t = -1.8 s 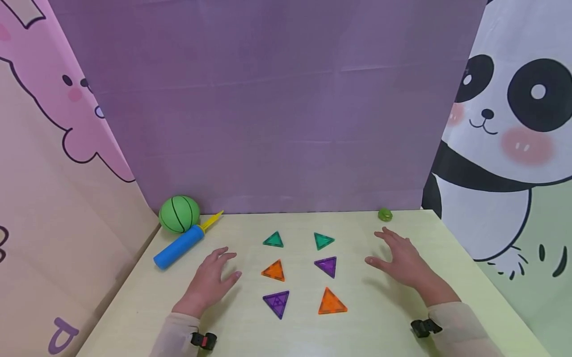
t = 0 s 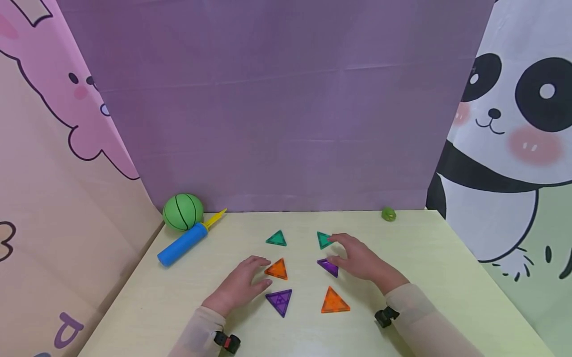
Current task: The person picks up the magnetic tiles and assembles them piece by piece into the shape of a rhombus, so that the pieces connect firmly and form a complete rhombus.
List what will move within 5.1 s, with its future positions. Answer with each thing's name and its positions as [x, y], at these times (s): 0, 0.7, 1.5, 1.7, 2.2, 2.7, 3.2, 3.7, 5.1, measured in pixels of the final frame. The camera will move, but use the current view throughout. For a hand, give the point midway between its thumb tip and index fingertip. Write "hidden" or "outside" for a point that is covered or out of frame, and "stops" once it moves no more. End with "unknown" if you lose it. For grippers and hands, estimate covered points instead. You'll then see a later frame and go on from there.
orange triangular magnetic tile: [278, 270] [279, 270] [278, 268] [275, 266] [265, 265] stops
right hand: [337, 246] [326, 243] [317, 241] [315, 242] [311, 242] [304, 240] [297, 241] [291, 240] [292, 239]

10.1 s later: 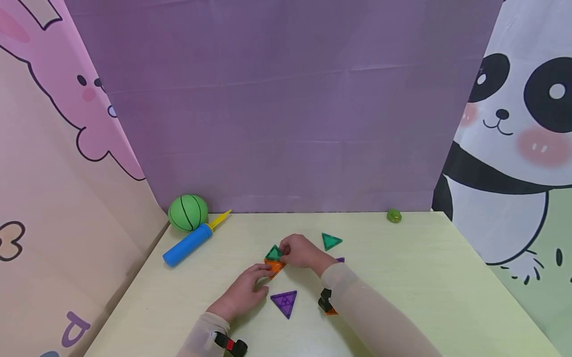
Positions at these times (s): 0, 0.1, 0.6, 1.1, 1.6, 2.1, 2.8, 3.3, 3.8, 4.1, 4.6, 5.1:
orange triangular magnetic tile: [275, 267] [275, 267] [275, 268] [277, 267] [282, 267] [288, 267] [293, 265] stops
green triangular magnetic tile: [274, 254] [274, 254] [274, 255] [277, 255] [283, 254] [288, 253] [295, 252] stops
left hand: [284, 275] [284, 276] [284, 275] [283, 274] [284, 274] [287, 277] [294, 284] [297, 290] [298, 294] [299, 296] stops
right hand: [291, 255] [291, 255] [293, 257] [295, 258] [301, 257] [306, 256] [311, 255] stops

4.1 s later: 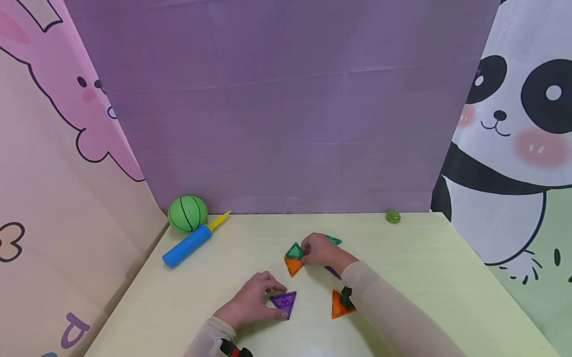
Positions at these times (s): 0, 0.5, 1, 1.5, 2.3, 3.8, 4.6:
purple triangular magnetic tile: [285, 302] [285, 303] [284, 301] [283, 297] [279, 292] [274, 282] [272, 277]
left hand: [299, 297] [301, 300] [300, 299] [298, 295] [292, 283] [286, 269] [282, 265]

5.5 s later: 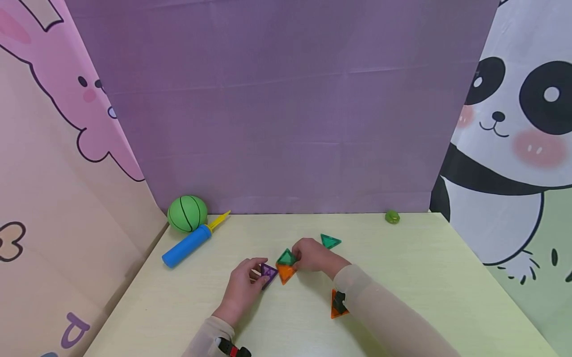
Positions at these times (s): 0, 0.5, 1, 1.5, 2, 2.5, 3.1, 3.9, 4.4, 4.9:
green triangular magnetic tile: [287, 258] [284, 260] [282, 262] [280, 263] [279, 264] stops
right hand: [304, 262] [301, 264] [299, 266] [298, 268] [297, 269] stops

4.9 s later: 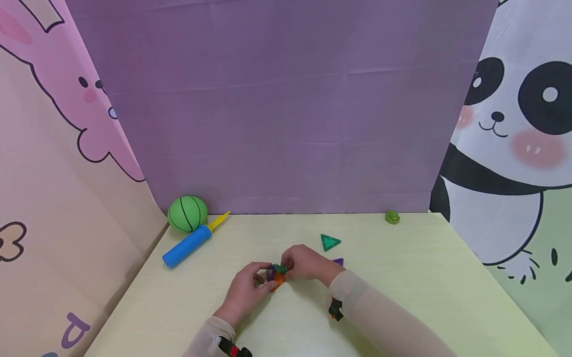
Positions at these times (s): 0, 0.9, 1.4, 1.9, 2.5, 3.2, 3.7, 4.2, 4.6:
left hand: [286, 269] [285, 270] [285, 269] [284, 263] [302, 272] [333, 317] [337, 326] [340, 332] [340, 332]
right hand: [295, 272] [295, 272] [297, 270] [308, 266] [331, 263] [339, 264] [342, 269] stops

